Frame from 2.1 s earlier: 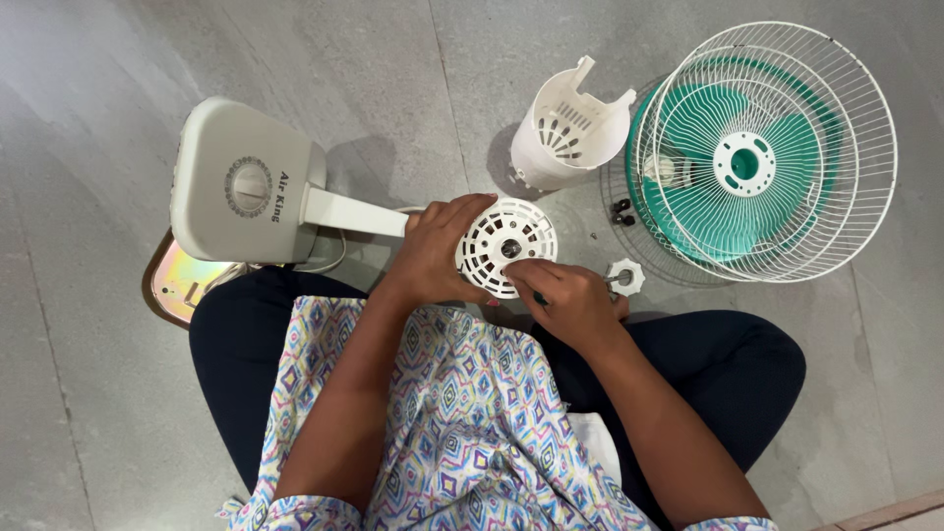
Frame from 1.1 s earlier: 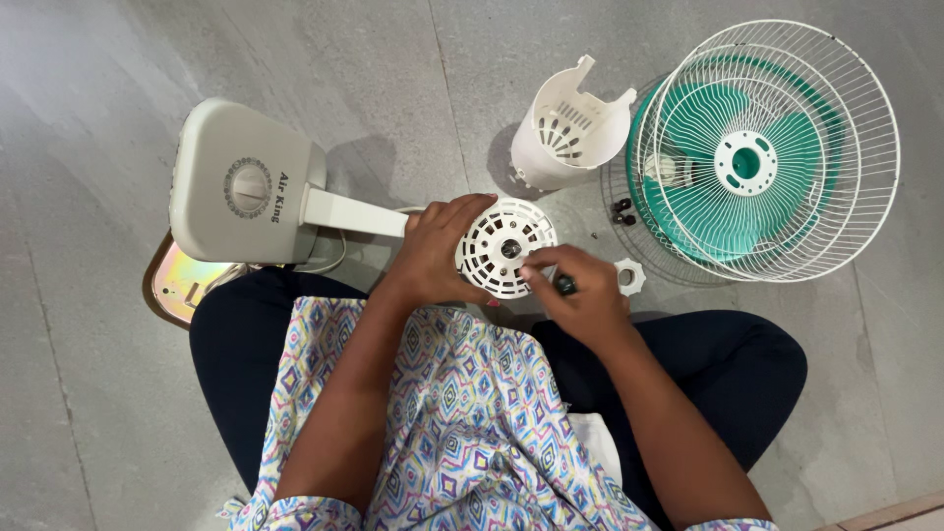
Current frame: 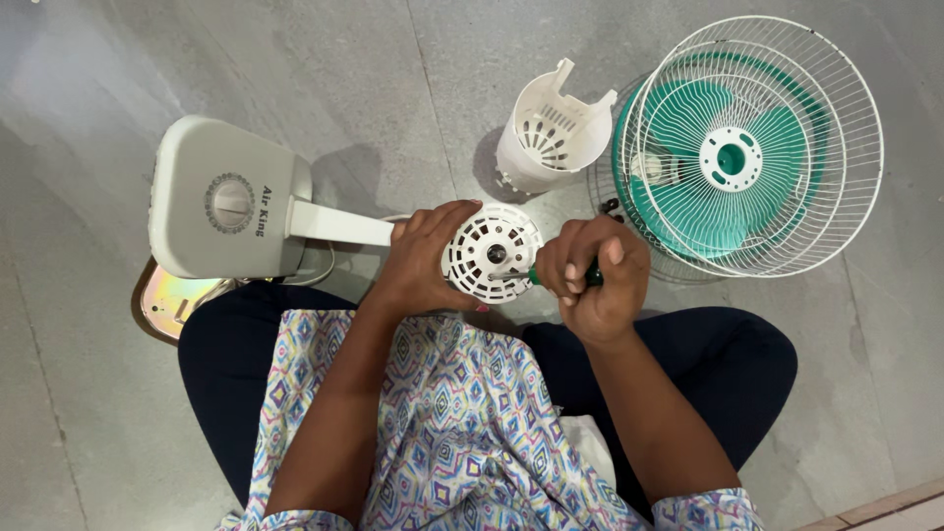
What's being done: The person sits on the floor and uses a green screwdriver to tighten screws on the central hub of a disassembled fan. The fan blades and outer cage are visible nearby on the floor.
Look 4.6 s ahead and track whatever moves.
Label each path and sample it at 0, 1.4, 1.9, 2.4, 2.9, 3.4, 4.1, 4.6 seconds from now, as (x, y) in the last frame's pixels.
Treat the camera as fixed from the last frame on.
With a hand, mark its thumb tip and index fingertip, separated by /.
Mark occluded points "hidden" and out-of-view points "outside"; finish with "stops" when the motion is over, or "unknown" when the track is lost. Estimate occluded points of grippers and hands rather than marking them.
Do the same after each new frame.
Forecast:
green-handled screwdriver: (552, 274) (537, 301) (544, 300) (559, 302) (564, 300) (551, 295) (545, 306) (542, 322)
right hand: (620, 243)/(577, 276) (492, 322)/(526, 288) (516, 322)/(529, 278) (523, 331)/(523, 300) (516, 310)/(532, 292) (555, 324)/(533, 285) (516, 338)/(567, 302) (503, 342)/(558, 303)

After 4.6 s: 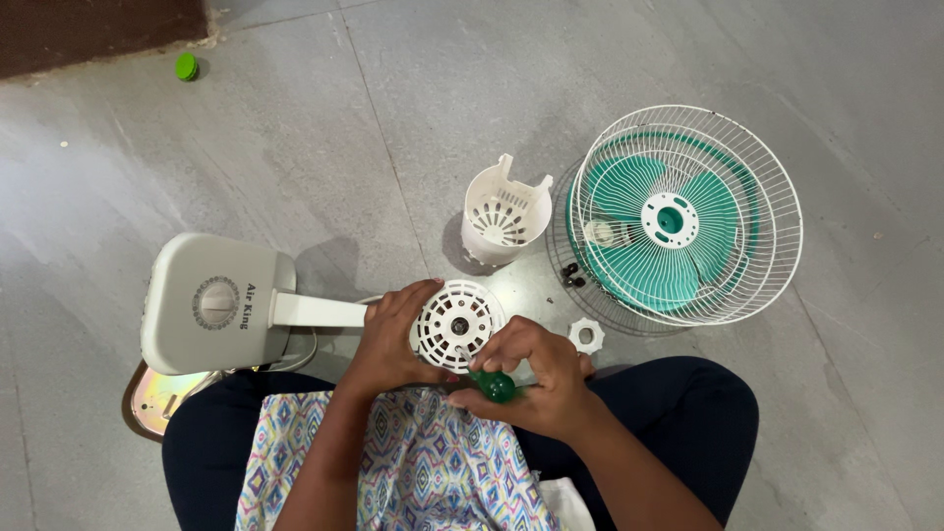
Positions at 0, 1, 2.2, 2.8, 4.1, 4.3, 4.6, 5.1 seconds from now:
green-handled screwdriver: (490, 382) (481, 358) (493, 349) (472, 394) (472, 372) (467, 385) (476, 383) (468, 399)
left hand: (452, 383)/(438, 284) (448, 381)/(438, 284) (449, 383)/(437, 283) (452, 379)/(435, 282) (449, 379)/(437, 284) (453, 377)/(437, 281) (448, 383)/(436, 286) (454, 384)/(461, 330)
right hand: (458, 403)/(501, 364) (491, 371)/(461, 363) (483, 373)/(470, 352) (451, 427)/(457, 386) (458, 391)/(450, 374) (442, 424)/(447, 383) (435, 389)/(465, 373) (438, 384)/(465, 387)

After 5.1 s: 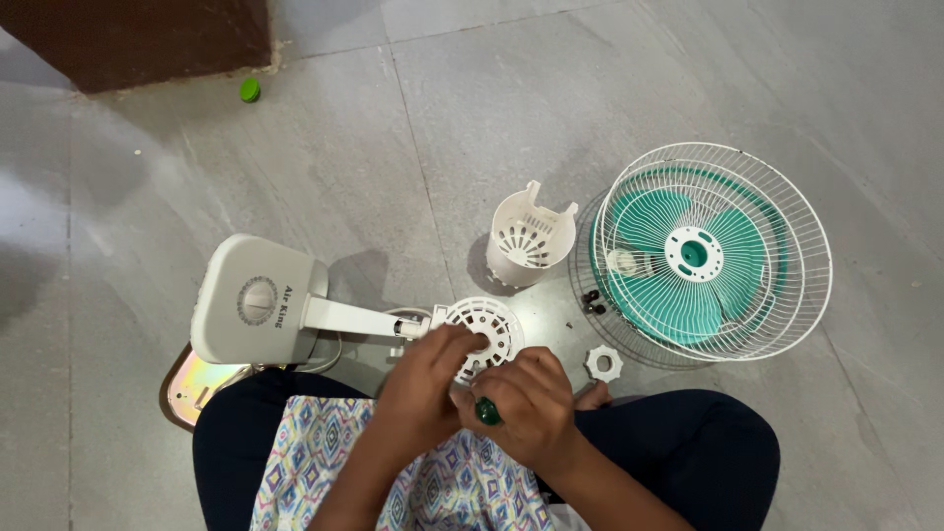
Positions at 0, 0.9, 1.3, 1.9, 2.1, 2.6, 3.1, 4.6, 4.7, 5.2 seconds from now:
green-handled screwdriver: (485, 407) (491, 394) (485, 386) (503, 382) (485, 368) (462, 368) (466, 360) (466, 362) (466, 362) (477, 363)
left hand: (472, 393)/(482, 341) (485, 402)/(492, 375) (477, 399)/(493, 366) (484, 393)/(500, 365) (472, 386)/(487, 353) (474, 375)/(482, 364) (477, 375)/(488, 339) (477, 366)/(473, 339) (477, 363)/(474, 338) (482, 367)/(468, 344)
right hand: (458, 389)/(483, 393) (518, 311)/(514, 285) (495, 314)/(502, 293) (492, 314)/(502, 293) (492, 315)/(500, 294) (497, 304)/(510, 282) (462, 393)/(442, 370) (481, 379)/(464, 352) (478, 379)/(463, 353) (493, 376)/(468, 352)

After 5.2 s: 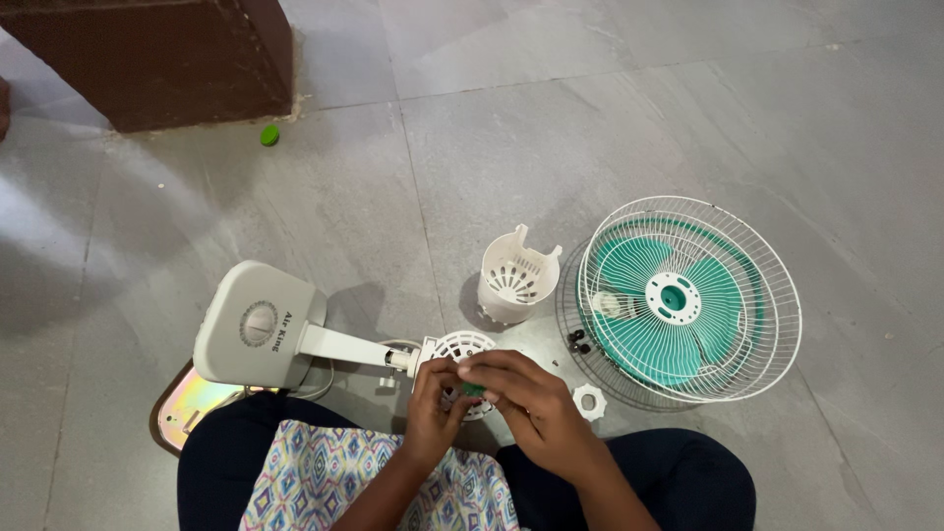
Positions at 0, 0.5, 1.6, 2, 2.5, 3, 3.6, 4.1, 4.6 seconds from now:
right hand: (485, 396)/(463, 371) (471, 406)/(475, 376) (470, 409)/(477, 376) (463, 409)/(487, 375) (461, 413)/(480, 373) (476, 410)/(476, 376) (465, 402)/(492, 381) (465, 400)/(473, 371) (481, 395)/(487, 374)

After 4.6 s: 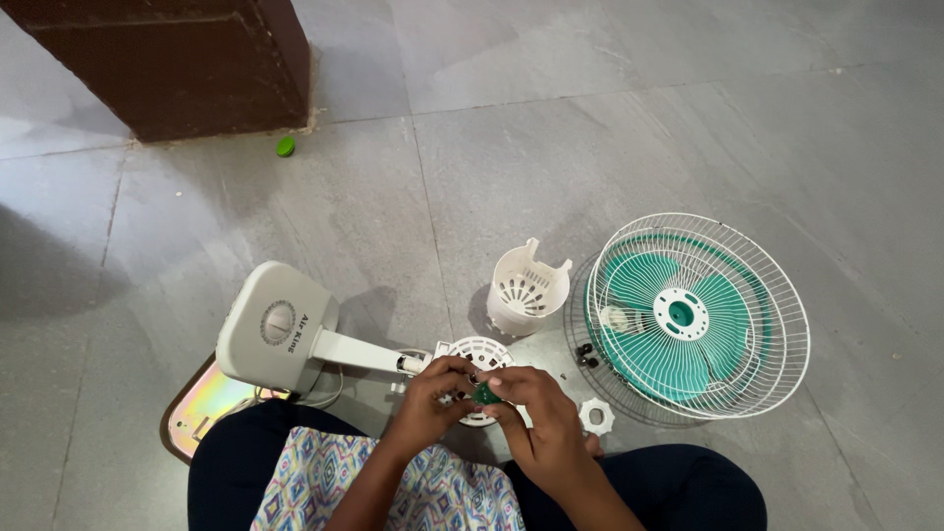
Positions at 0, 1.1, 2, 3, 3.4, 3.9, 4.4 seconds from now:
right hand: (488, 405)/(494, 384) (497, 406)/(496, 377) (488, 429)/(464, 404) (495, 424)/(473, 397) (486, 408)/(508, 376) (502, 419)/(489, 394) (483, 421)/(505, 388)

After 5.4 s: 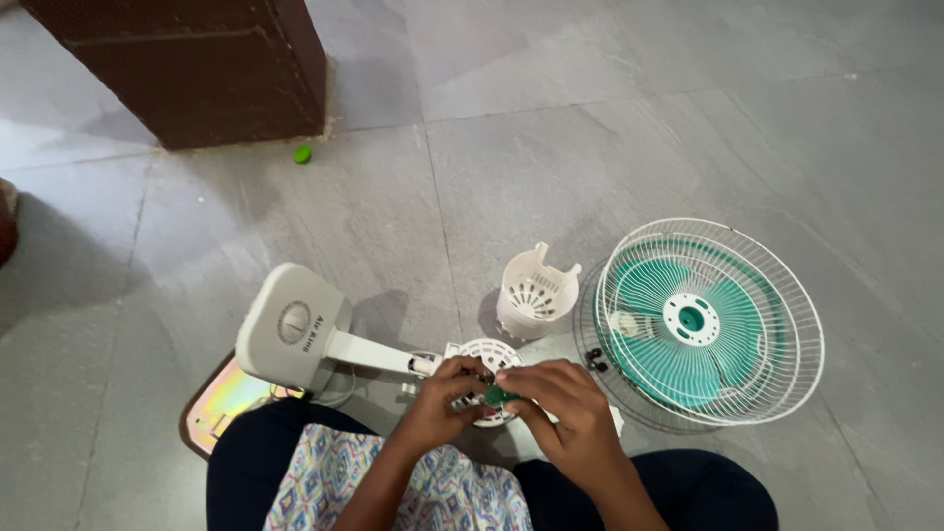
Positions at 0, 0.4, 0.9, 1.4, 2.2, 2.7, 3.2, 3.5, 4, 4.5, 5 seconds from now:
right hand: (507, 406)/(503, 379) (494, 415)/(495, 385) (492, 408)/(500, 382) (491, 416)/(494, 382) (492, 403)/(505, 376) (494, 398)/(511, 375) (507, 403)/(482, 377) (496, 412)/(480, 387) (480, 434)/(470, 389) (494, 405)/(488, 374) (488, 398)/(513, 369)

